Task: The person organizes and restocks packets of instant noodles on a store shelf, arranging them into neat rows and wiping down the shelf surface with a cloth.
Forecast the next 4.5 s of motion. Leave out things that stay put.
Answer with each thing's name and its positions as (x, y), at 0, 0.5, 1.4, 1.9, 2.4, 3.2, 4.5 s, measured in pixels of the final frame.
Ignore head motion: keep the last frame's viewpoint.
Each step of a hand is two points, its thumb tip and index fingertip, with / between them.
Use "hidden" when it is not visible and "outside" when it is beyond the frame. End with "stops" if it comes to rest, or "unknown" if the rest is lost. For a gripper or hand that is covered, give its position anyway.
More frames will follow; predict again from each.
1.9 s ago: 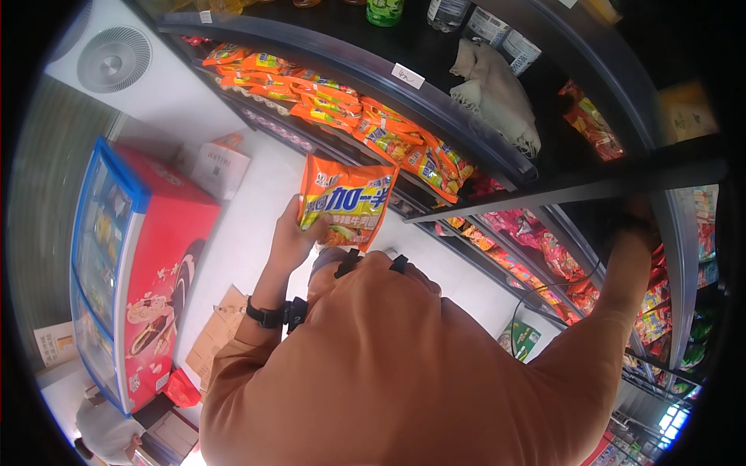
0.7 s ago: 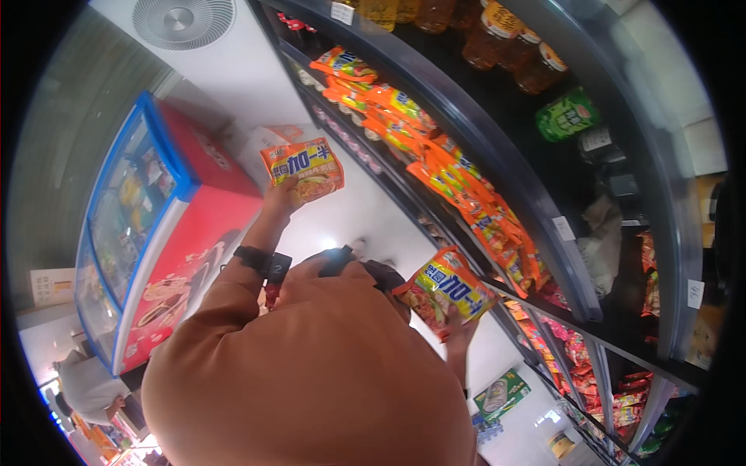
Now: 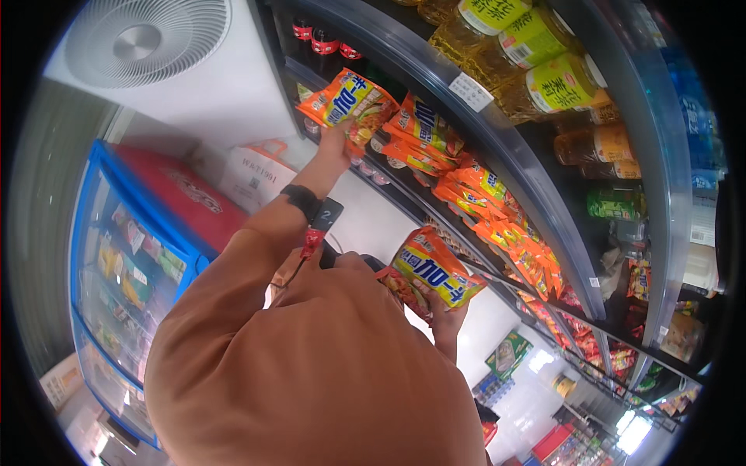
orange instant noodle packet: (429, 276) (415, 280) (360, 199) (352, 98) (353, 90) (331, 62) (331, 62)
left hand: (353, 118)/(352, 112) (363, 112)/(365, 116) (337, 176)/(351, 145) (340, 96)/(343, 96) (351, 81)/(338, 98) (381, 211)/(368, 221) (604, 227)/(604, 217)
right hand: (433, 292)/(453, 276) (411, 295)/(439, 285) (374, 210)/(390, 187) (396, 245)/(405, 228) (395, 282)/(403, 270) (530, 337)/(530, 333) (631, 281)/(628, 278)

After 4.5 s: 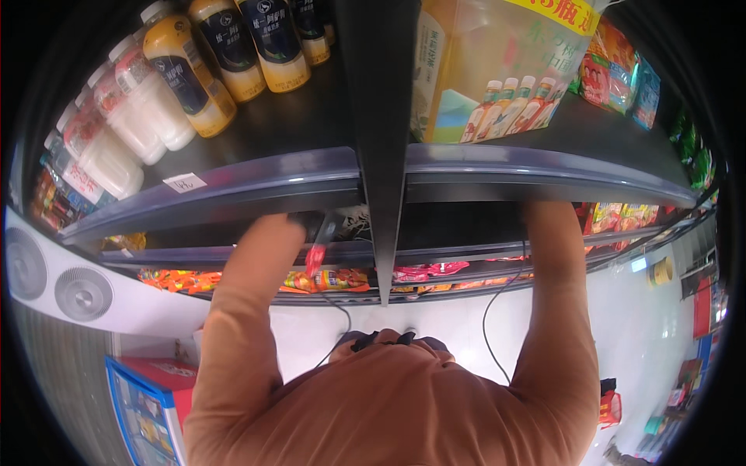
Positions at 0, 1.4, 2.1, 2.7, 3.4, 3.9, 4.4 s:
orange instant noodle packet: hidden (320, 191) (161, 324) (160, 271) (169, 261) stops
orange instant noodle packet: hidden (509, 254) (282, 316) (223, 288) (196, 260) stops
left hand: (338, 161)/(339, 153) (290, 196)/(288, 189) (145, 332)/(150, 327) (143, 275)/(147, 273) (149, 271)/(157, 272) (148, 270)/(161, 277) (152, 285)/(152, 298)
right hand: (515, 130)/(513, 132) (518, 259)/(492, 243) (260, 323)/(258, 316) (197, 285)/(199, 281) (173, 262)/(175, 260) (177, 255)/(187, 265) (185, 302)/(196, 307)

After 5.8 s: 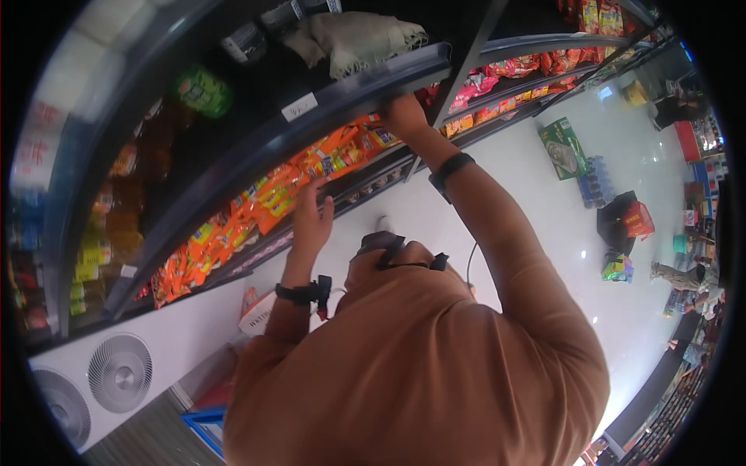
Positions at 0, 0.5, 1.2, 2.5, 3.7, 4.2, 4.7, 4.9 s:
orange instant noodle packet: (367, 137) (377, 137) (391, 130) (512, 13) (380, 122) (385, 121) hidden hidden
gray fringed cloth: (356, 41) (356, 41) (356, 41) (356, 41) (356, 41) (338, 47) (511, 72) (552, 2)
left hand: (328, 196)/(322, 179) (350, 170)/(341, 154) (371, 148)/(369, 145) (465, 202)/(444, 187) (385, 98)/(393, 98) (428, 110)/(432, 132) (423, 94)/(417, 90) (430, 53)/(412, 39)
right hand: (376, 106)/(380, 88) (381, 102)/(378, 90) (424, 161)/(418, 159) (531, 10)/(509, 6) (394, 66)/(384, 52) (344, 50)/(328, 34) (551, 84)/(553, 68) (566, 15)/outside

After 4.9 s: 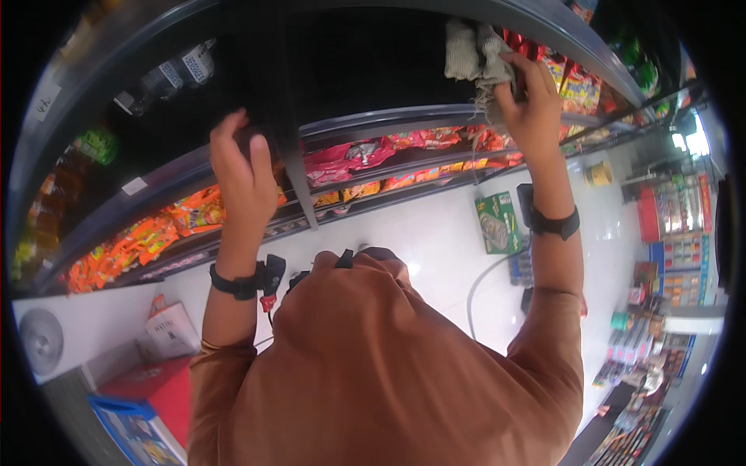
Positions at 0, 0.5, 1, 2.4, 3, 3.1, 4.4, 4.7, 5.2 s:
gray fringed cloth: (481, 64) (462, 67) (439, 27) (453, 72) (262, 94) (271, 92) (364, 80) (273, 88) (237, 105)
left hand: (256, 135)/(246, 115) (262, 130)/(258, 128) (285, 129)/(267, 123) (287, 135)/(264, 125) (300, 140)/(279, 131) (294, 144)/(273, 134) (292, 144)/(274, 133) (237, 155)/(227, 129) (281, 114)/(269, 99)
right hand: (498, 84)/(500, 60) (456, 68)/(441, 51) (421, 15)/(420, 21) (427, 61)/(435, 53) (274, 126)/(255, 96) unknown

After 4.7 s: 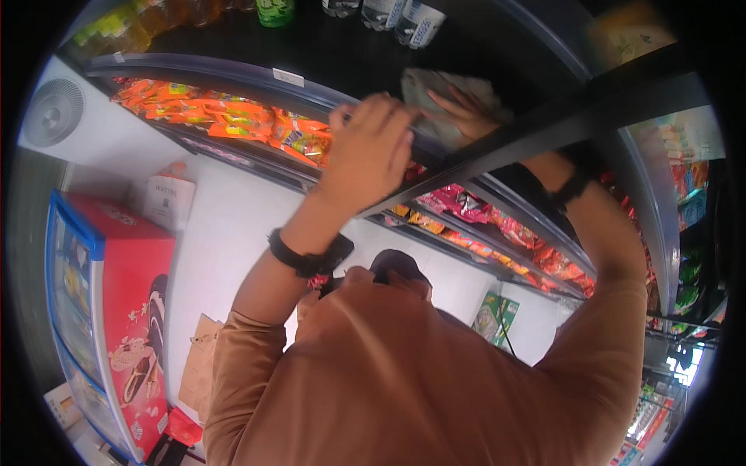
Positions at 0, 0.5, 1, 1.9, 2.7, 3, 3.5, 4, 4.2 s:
orange instant noodle packet: hidden hidden (362, 162) (364, 163) (322, 222) (382, 270) (580, 190) (530, 56) (523, 47)
gray fringed cloth: (452, 103) (426, 93) (347, 74) stops
left hand: (406, 137)/(417, 110) (454, 134)/(447, 110) (327, 99)/(329, 87) (372, 147)/(382, 138) (305, 247)/(331, 232) (354, 315)/(371, 324) (462, 257)/(490, 258) (362, 299)/(371, 290) (336, 290)/(339, 279)
right hand: (451, 141)/(425, 113) (519, 126)/(511, 115) (466, 249)/(471, 236) (478, 296)/(475, 290) (429, 258)/(424, 247) (474, 282)/(439, 234) (597, 221)/(596, 201) (532, 61)/(529, 56) (536, 59)/(532, 56)

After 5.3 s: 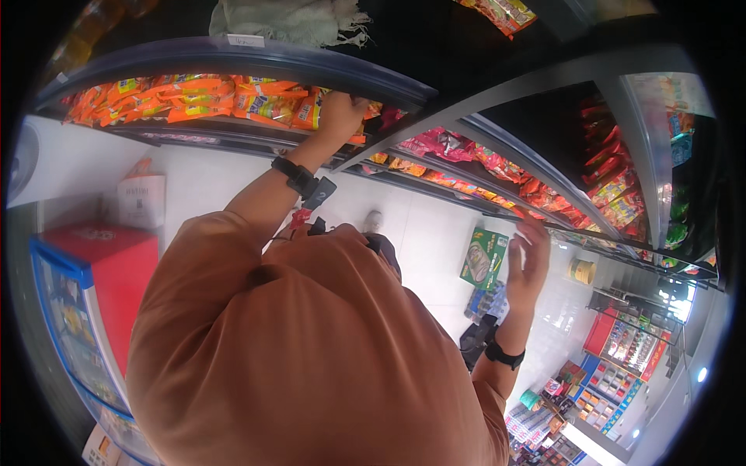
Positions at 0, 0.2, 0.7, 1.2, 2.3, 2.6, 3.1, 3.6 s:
orange instant noodle packet: (321, 112) (326, 115) (323, 170) (551, 160) (541, 32) (554, 62) stops
left hand: (365, 97)/(363, 93) (372, 108)/(372, 99) (302, 210)/(308, 203) (476, 251)/(493, 226) (340, 220)/(341, 206) (335, 123)/(324, 111) (352, 86)/(346, 82) (320, 166)/(334, 156)
right hand: (513, 240)/(521, 224) (477, 226)/(483, 210) (435, 214)/(431, 190) (569, 175)/(575, 154) (557, 47)/(555, 44) (579, 101)/(580, 90) (531, 238)/(538, 218) (480, 217)/(483, 199)

